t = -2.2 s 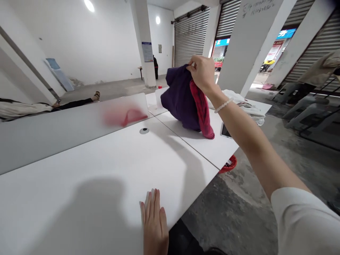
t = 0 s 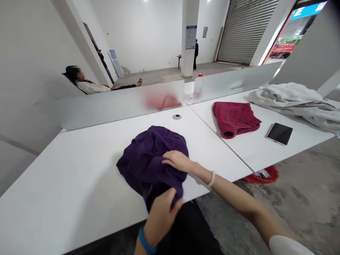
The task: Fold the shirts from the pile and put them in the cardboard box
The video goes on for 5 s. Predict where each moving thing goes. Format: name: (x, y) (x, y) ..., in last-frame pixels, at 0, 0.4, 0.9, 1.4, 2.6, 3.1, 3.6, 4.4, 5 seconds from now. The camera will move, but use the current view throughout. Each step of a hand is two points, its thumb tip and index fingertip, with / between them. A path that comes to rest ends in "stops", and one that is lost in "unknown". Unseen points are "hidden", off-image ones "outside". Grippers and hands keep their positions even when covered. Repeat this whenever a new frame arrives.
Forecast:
purple button-up shirt: (153, 163) (164, 155) (168, 161) (175, 160) (155, 178) (154, 176) (135, 178) (153, 174) (154, 170)
left hand: (181, 200)/(180, 197) (157, 185)/(160, 174) (145, 173)/(145, 172) (141, 168)/(137, 167) (190, 182)/(193, 176) unknown
right hand: (162, 163)/(163, 161) (213, 124)/(211, 125) (198, 161)/(193, 151) (158, 200)/(158, 181) (192, 149)/(193, 153) (176, 177)/(173, 162) (164, 158)/(163, 146) (154, 137)/(154, 133) (165, 151)/(167, 151)

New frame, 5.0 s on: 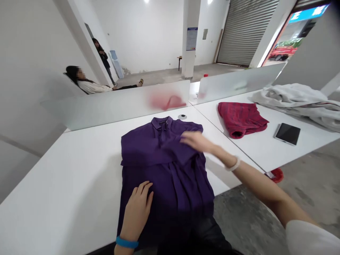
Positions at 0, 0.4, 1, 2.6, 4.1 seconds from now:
left hand: (150, 191)/(153, 183) (168, 165)/(169, 161) unknown
right hand: (176, 150)/(177, 150) (249, 111)/(250, 103) (198, 137)/(195, 133) (163, 123)/(161, 125) (157, 128)/(157, 122)

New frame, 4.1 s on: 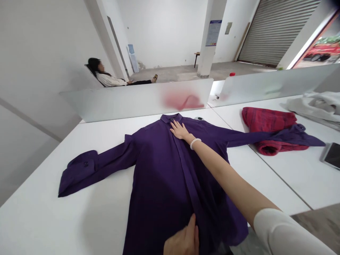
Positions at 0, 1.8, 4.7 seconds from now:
purple button-up shirt: (183, 177) (180, 184) (177, 175)
right hand: (171, 129)/(171, 123) (255, 238)/(238, 230) (218, 233)/(212, 239)

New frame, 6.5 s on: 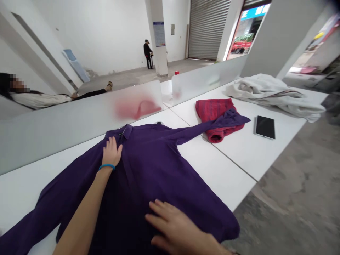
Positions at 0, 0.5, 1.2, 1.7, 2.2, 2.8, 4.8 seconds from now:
purple button-up shirt: (135, 191) (134, 194) (134, 199) (135, 202) (137, 211) (143, 216) (143, 208)
left hand: (122, 146)/(115, 139) outside/(183, 228) outside/(183, 245) outside/(184, 246) outside/(186, 250) (98, 179)/(107, 168) (122, 161)/(122, 152)
right hand: (156, 234)/(150, 211) (228, 120)/(221, 115) (239, 123)/(246, 124) (250, 114)/(251, 114) (246, 92)/(245, 90) (101, 167)/(99, 163) (127, 189)/(127, 174)

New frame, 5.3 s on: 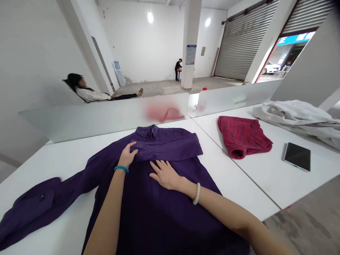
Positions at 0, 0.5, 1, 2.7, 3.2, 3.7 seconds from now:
purple button-up shirt: (157, 195) (160, 191) (158, 191) (157, 203) (160, 201) (158, 200)
left hand: (139, 148)/(137, 142) (126, 141)/(124, 133) (133, 159)/(131, 154) (44, 153)/(40, 145) (143, 182)/(147, 186) (125, 167)/(125, 160)

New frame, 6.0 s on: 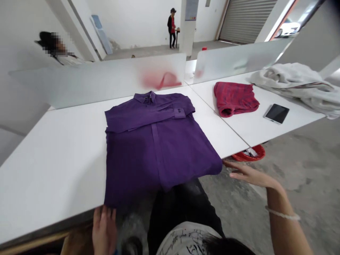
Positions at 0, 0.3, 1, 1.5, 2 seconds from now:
purple button-up shirt: (157, 145) (156, 149) (165, 172) (152, 130) (154, 131)
left hand: (105, 211)/(104, 201) (121, 206)/(118, 205) unknown
right hand: (230, 174)/(221, 165) (216, 176)/(210, 175) (260, 176)/(247, 169) (177, 104)/(173, 105) (172, 118)/(173, 112)

